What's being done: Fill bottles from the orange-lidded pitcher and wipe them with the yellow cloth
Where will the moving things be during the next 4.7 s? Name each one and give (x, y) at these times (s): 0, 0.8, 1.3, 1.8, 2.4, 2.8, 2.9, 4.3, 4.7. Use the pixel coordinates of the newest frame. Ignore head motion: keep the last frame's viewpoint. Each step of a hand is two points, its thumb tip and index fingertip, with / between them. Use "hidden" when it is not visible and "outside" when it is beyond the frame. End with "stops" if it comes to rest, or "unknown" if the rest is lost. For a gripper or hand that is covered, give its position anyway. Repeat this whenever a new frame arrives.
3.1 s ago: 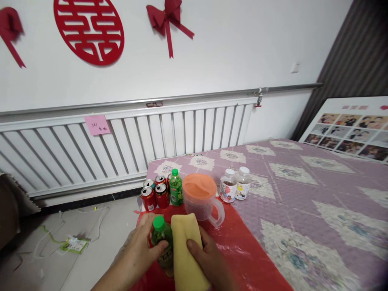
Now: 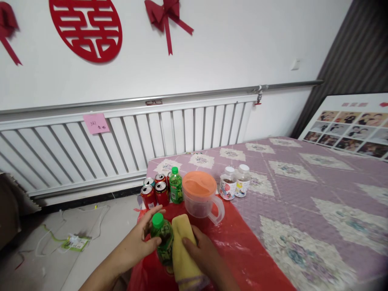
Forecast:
green tea bottle: (164, 240) (164, 243) (162, 237) (161, 231) (159, 230) (158, 229) (158, 229) (158, 238) (159, 236)
yellow cloth: (185, 251) (187, 252) (184, 249) (180, 250) (177, 255) (178, 262) (178, 261) (181, 260) (180, 252)
left hand: (162, 237)/(162, 207) (158, 242)/(163, 207) (163, 233)/(162, 208) (165, 224)/(159, 210) (164, 219)/(157, 210) (161, 218)/(155, 208) (160, 217)/(156, 206) (160, 233)/(157, 209) (156, 233)/(158, 213)
right hand: (185, 238)/(181, 225) (186, 241)/(181, 231) (184, 236)/(181, 225) (182, 239)/(180, 223) (180, 248)/(175, 232) (180, 253)/(175, 245) (180, 253)/(176, 243) (182, 250)/(176, 240) (182, 242)/(178, 227)

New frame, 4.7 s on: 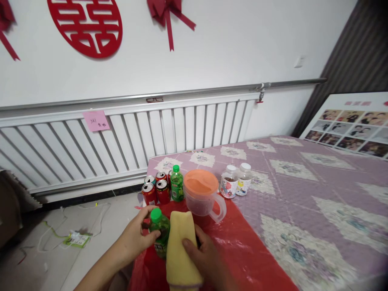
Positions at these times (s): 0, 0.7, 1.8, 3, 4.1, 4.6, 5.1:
left hand: (158, 231)/(160, 211) (162, 227)/(160, 211) (162, 230)/(160, 208) (164, 232)/(160, 209) (158, 234)/(165, 213) (165, 237)/(173, 215) (167, 233)/(168, 213)

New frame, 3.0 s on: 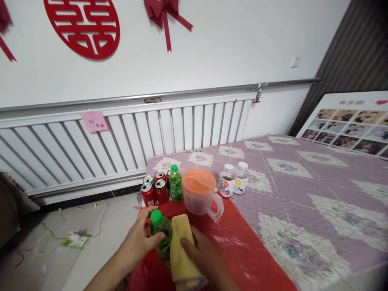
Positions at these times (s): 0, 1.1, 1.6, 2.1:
left hand: (163, 230)/(158, 208) (156, 233)/(164, 211) (164, 235)/(172, 213) (166, 232)/(166, 212)

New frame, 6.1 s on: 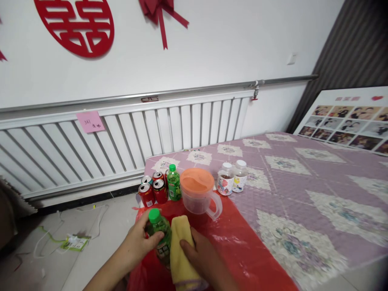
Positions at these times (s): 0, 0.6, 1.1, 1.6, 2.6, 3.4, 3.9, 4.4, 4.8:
green tea bottle: hidden (160, 236) (159, 237) (159, 237) (159, 237) (158, 238) (158, 238) (197, 244) (242, 229)
yellow cloth: (184, 253) (210, 256) (219, 259) (227, 261) (224, 257) (224, 259) (235, 264) stops
right hand: (184, 241)/(179, 231) (207, 240)/(200, 231) (218, 244)/(213, 229) (230, 241)/(231, 232) (219, 236)/(215, 230) (219, 236)/(217, 236) (209, 241)/(206, 231) (196, 284)/(194, 231) (233, 254)/(237, 220)

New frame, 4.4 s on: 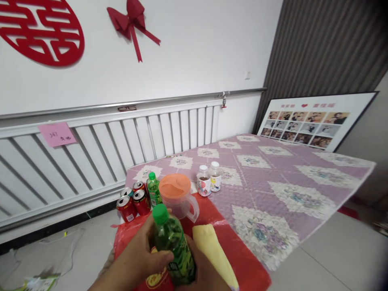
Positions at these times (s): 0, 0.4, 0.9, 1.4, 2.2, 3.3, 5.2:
green tea bottle: (173, 247) (211, 223) (224, 211) (236, 199) (224, 186) (227, 186) (222, 183)
left hand: (175, 254)/(172, 214) (212, 207)/(212, 191) (223, 192)/(221, 188) (237, 182)/(234, 178) (229, 175)/(228, 171) (233, 176)/(236, 164) (130, 234)/(135, 232)
right hand: (174, 289)/(172, 235) (209, 249)/(211, 216) (224, 231)/(233, 209) (241, 223)/(248, 213) (241, 224)/(240, 215) (239, 223)/(236, 215) (214, 206)/(216, 199)

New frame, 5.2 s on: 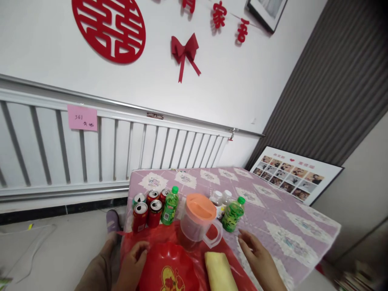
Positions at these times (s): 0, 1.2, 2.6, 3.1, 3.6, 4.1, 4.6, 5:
green tea bottle: (170, 206) (166, 207) (170, 273) (176, 278) (176, 272) (176, 272) (172, 268) (174, 264)
left hand: (147, 249)/(149, 247) (146, 252)/(149, 249) (146, 255)/(149, 251) (150, 252)/(148, 246) (160, 233)/(156, 260) (165, 232)/(159, 260) (172, 263)/(168, 230) (178, 268)/(179, 240)
right hand: (239, 238)/(236, 231) (167, 198)/(169, 191) (172, 253)/(170, 240) (174, 251)/(176, 234) (211, 244)/(207, 270) (206, 244)/(200, 268) (185, 245)/(189, 229) (176, 249)/(177, 236)

